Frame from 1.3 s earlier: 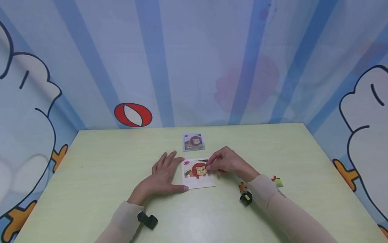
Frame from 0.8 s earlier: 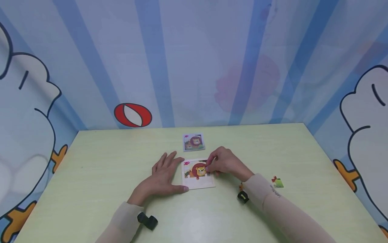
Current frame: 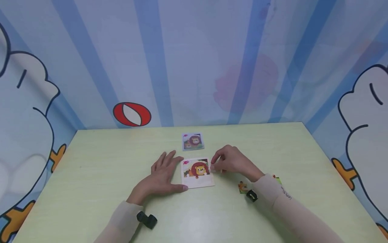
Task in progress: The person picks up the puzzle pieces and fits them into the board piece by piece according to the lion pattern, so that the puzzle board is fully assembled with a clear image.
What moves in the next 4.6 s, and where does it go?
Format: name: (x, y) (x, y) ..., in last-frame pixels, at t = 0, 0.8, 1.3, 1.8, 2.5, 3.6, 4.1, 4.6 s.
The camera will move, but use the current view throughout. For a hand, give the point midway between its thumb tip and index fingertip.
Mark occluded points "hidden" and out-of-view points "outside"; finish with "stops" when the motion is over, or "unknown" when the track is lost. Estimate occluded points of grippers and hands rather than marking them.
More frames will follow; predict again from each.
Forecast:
orange lion cub puzzle piece: (243, 188) (243, 188) (244, 187) (232, 180) (201, 173) (189, 179) stops
right hand: (210, 163) (235, 176) (237, 183) (228, 172) (198, 166) (186, 172) (187, 173) (193, 166)

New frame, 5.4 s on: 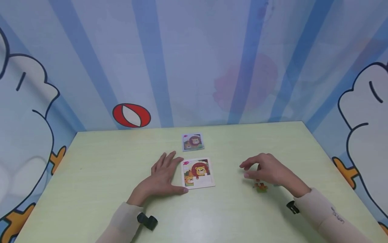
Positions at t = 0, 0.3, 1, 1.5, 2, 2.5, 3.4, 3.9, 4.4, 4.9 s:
orange and green puzzle piece: (261, 188) (261, 188) (258, 184) (236, 172) (215, 169) (204, 177) (199, 181) stops
right hand: (238, 168) (251, 177) (255, 178) (234, 168) (214, 165) (204, 169) (198, 174) (200, 173) (209, 166) (238, 163)

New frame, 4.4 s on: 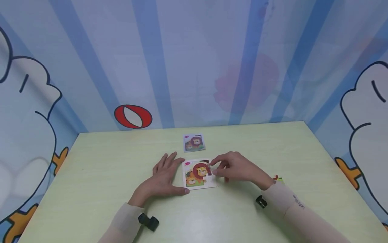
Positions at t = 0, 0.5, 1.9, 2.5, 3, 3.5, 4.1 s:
green and red puzzle piece: (279, 180) (279, 180) (277, 179) (248, 167) (226, 169) (211, 179) (209, 181)
right hand: (210, 166) (239, 164) (269, 173) (243, 161) (222, 164) (207, 171) (204, 172)

